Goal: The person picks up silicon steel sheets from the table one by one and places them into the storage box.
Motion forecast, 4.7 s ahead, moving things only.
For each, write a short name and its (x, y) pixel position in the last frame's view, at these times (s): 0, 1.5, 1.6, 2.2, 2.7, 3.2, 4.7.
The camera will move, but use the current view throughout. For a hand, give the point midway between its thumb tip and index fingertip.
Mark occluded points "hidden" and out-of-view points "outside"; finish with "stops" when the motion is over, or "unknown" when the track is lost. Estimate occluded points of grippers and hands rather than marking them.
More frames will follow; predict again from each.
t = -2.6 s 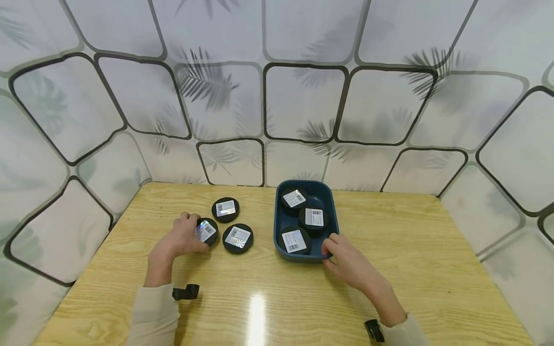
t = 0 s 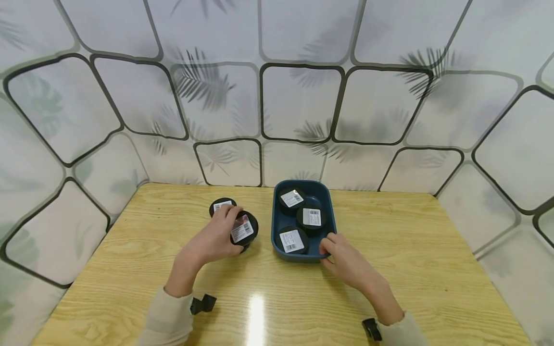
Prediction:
black round disc with white label: (242, 228) (269, 226) (270, 227) (282, 227) (289, 232) (291, 234) (293, 238)
left hand: (243, 227) (269, 225) (270, 225) (281, 226) (290, 231) (293, 234) (294, 237)

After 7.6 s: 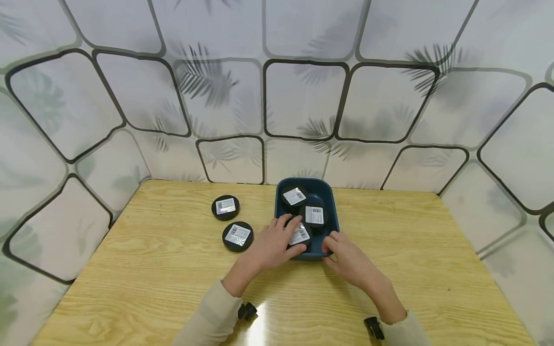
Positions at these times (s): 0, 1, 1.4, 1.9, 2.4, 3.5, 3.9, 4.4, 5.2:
left hand: (303, 230) (300, 232) (298, 231) (292, 226) (275, 217) (255, 224) (257, 229) (254, 231) (249, 232)

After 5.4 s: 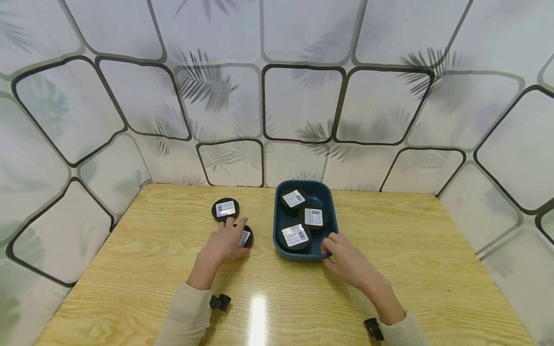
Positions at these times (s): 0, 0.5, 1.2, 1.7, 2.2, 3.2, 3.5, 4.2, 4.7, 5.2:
black round disc with white label: (241, 237) (241, 238) (243, 235) (245, 234) (246, 232) (252, 229) (256, 226) (269, 221) (277, 215) (287, 206)
left hand: (248, 234) (248, 233) (249, 233) (250, 231) (251, 230) (256, 225) (260, 224) (272, 219) (280, 211) (288, 204)

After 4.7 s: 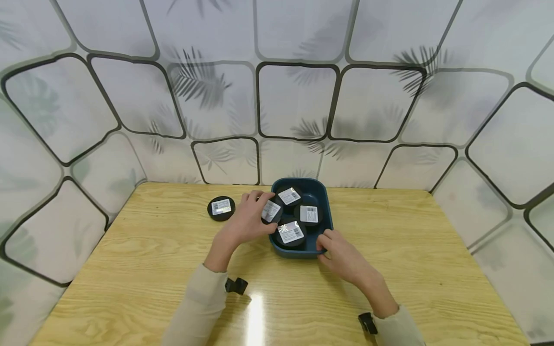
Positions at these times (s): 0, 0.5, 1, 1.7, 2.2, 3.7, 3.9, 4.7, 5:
black round disc with white label: (270, 211) (278, 203) (287, 195) stops
left hand: (275, 208) (284, 201) (292, 192) (297, 189) (297, 189) (294, 191) (295, 191) (281, 189) (275, 194)

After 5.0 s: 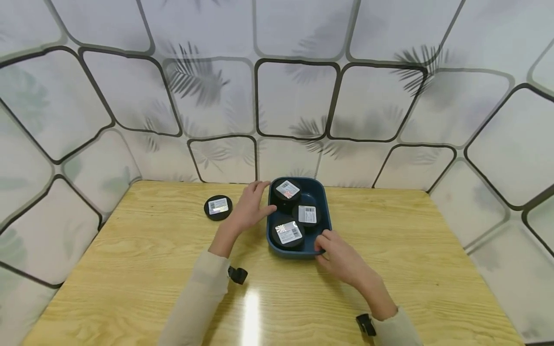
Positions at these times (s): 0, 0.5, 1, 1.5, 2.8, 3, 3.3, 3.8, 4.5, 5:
left hand: (273, 194) (262, 206) (257, 207) (255, 207) (219, 203) (218, 203) (218, 203) (219, 204) (221, 208) (223, 207)

